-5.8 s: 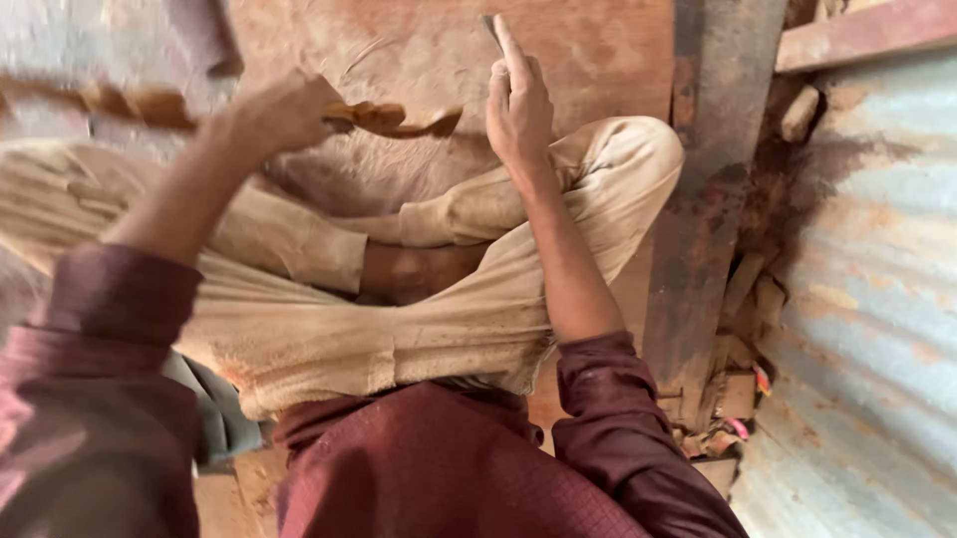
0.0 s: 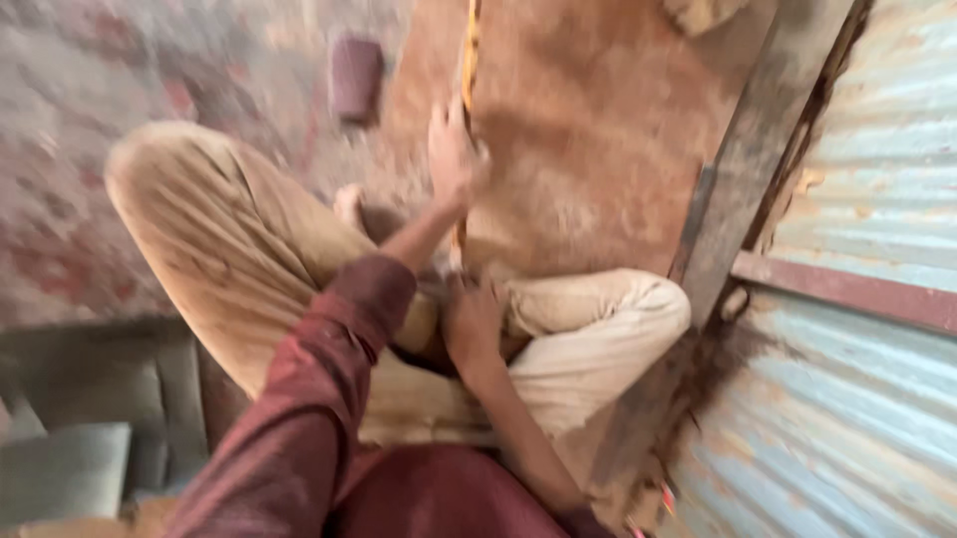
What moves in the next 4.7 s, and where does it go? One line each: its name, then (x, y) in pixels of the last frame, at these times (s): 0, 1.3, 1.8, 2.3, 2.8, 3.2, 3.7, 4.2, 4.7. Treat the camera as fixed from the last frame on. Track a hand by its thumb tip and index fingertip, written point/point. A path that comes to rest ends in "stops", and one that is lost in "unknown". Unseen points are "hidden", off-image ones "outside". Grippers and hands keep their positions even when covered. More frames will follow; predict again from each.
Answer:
long carved wooden trim strip: (470, 67) (460, 217) (478, 53) (476, 53) (473, 42) stops
small flat metal scraper: (453, 279) (455, 266) (462, 322) (465, 319) (461, 281) (460, 293) (462, 286) (460, 274) (458, 273)
left hand: (469, 145)/(456, 103) (478, 170)/(465, 131) (476, 148)/(469, 109) stops
right hand: (452, 295)/(449, 276) (464, 316)/(459, 278) (463, 350)/(459, 316) (466, 345)/(465, 310) (457, 312)/(457, 300) (454, 306)/(457, 290) stops

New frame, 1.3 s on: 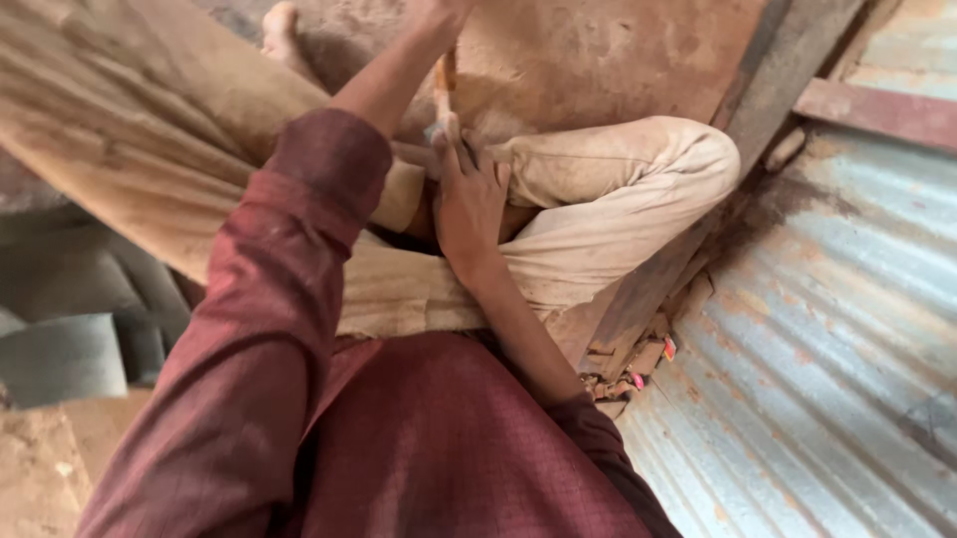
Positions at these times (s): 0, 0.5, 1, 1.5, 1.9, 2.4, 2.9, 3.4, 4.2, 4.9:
long carved wooden trim strip: (446, 72) outside outside outside outside outside outside outside outside outside
small flat metal scraper: (440, 138) (453, 208) (456, 204) (449, 157) (449, 173) (452, 163) (448, 148) (445, 147) (452, 183) (451, 150)
right hand: (456, 200)/(446, 153) (457, 241)/(449, 201) (461, 234)/(456, 193) (447, 196)/(445, 181) (442, 189)/(445, 169) (447, 185)/(445, 171) (444, 186)/(443, 160) (445, 191)/(445, 167) (452, 190)/(449, 162) (444, 197)/(451, 170)

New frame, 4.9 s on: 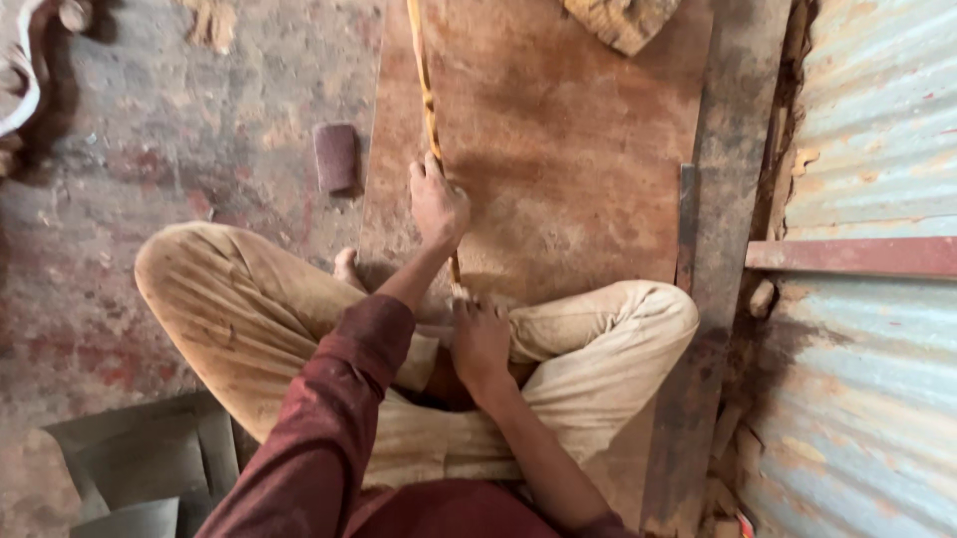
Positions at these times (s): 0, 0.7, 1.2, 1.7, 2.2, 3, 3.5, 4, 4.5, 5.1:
long carved wooden trim strip: (428, 102) (437, 110) (437, 103) (432, 105) (434, 108) (432, 102) (428, 110) (428, 112) (429, 104) (435, 139)
small flat metal scraper: (458, 305) (457, 317) (453, 306) (451, 311) (454, 322) (451, 304) (452, 320) (453, 322) (449, 310) (451, 336)

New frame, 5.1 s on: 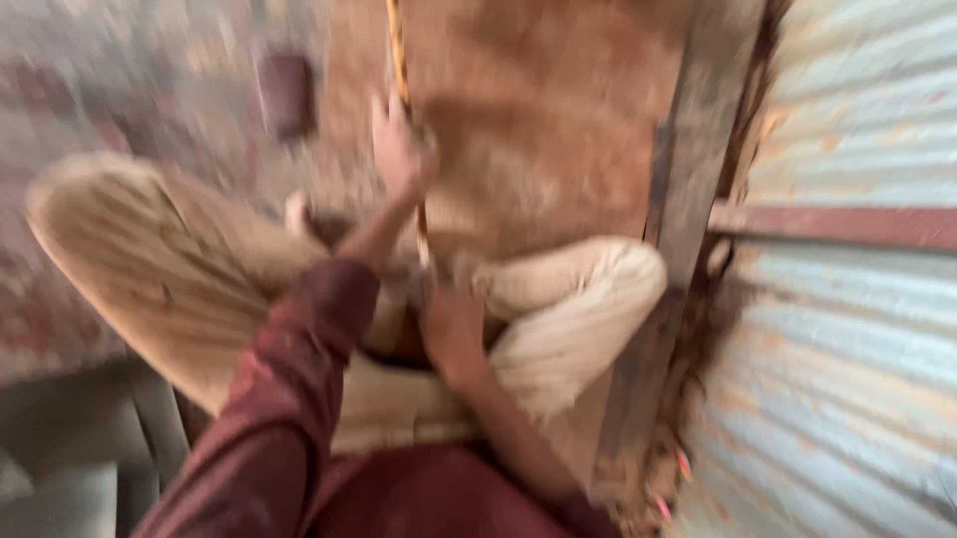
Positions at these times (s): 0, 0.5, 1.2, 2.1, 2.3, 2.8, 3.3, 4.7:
long carved wooden trim strip: (398, 52) (429, 200) (180, 36) (115, 370) (134, 371) outside (93, 507) (135, 394)
small flat metal scraper: (422, 284) (427, 272) (462, 295) hidden hidden (514, 212) (482, 206) outside
left hand: (421, 118)/(393, 77) (436, 113)/(426, 125) (304, 124)/(266, 80) (348, 332)/(367, 279) (358, 273)/(369, 238) (415, 228)/(393, 224) (428, 229)/(412, 220) (428, 230)/(416, 225)
right hand: (436, 292)/(431, 252) (436, 295)/(427, 256) (450, 307)/(446, 291) (441, 258)/(439, 236) (444, 237)/(442, 215) (515, 206)/(520, 195) (477, 193)/(489, 202) outside

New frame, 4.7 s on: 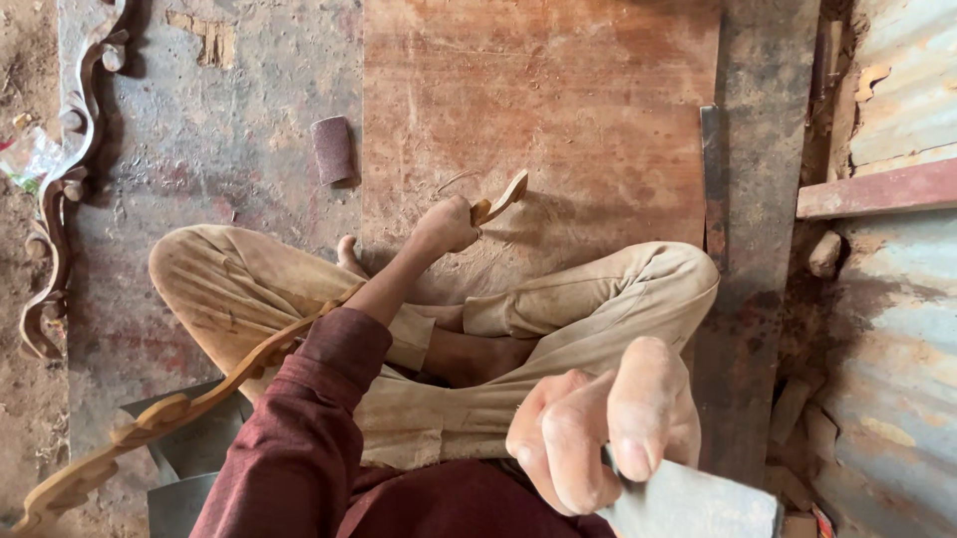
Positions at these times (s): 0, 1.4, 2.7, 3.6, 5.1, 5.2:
long carved wooden trim strip: (254, 362) (274, 317) (257, 274) (258, 269) (263, 265) (266, 279)
small flat metal scraper: (691, 501) (612, 296) (465, 220) (467, 209) (463, 208) (467, 222)
left hand: (471, 231)/(462, 230) (456, 224)/(450, 233) (440, 207)/(426, 204) stops
right hand: (680, 473)/(632, 439) (555, 271)/(609, 215) (455, 237)/(459, 196) (472, 232)/(457, 189) stops

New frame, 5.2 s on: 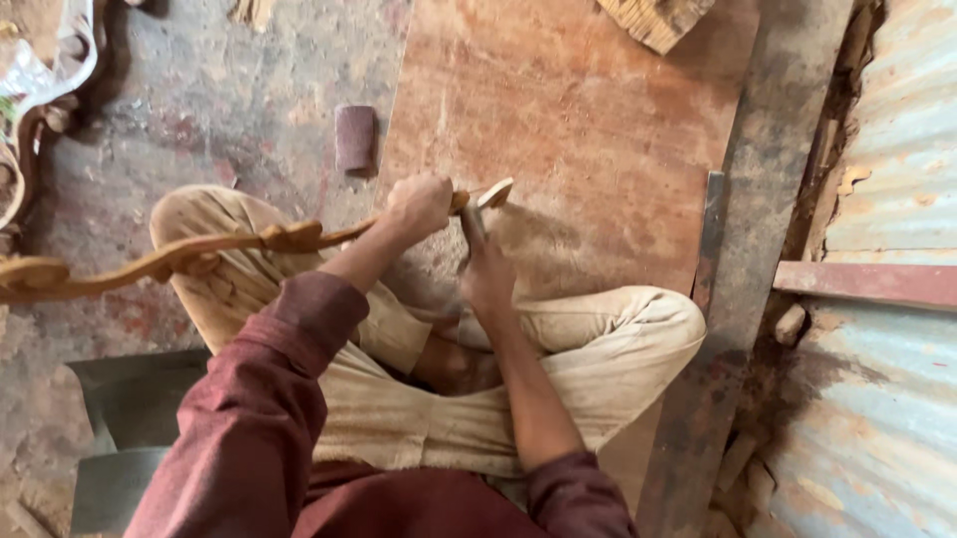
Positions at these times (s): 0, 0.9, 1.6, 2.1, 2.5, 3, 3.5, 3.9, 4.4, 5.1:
small flat metal scraper: (473, 226) (472, 227) (487, 205) (496, 202) (478, 221) (478, 202) (475, 215) (484, 188) (474, 222) (477, 203)
right hand: (481, 239)/(470, 196) (478, 242)/(471, 188) (494, 235)/(490, 183) (502, 223)/(488, 172) (492, 234)/(482, 192) (477, 227)/(470, 189) (475, 230)/(473, 191) (476, 229)/(473, 194) (472, 226)/(479, 184) (474, 225)/(475, 192)

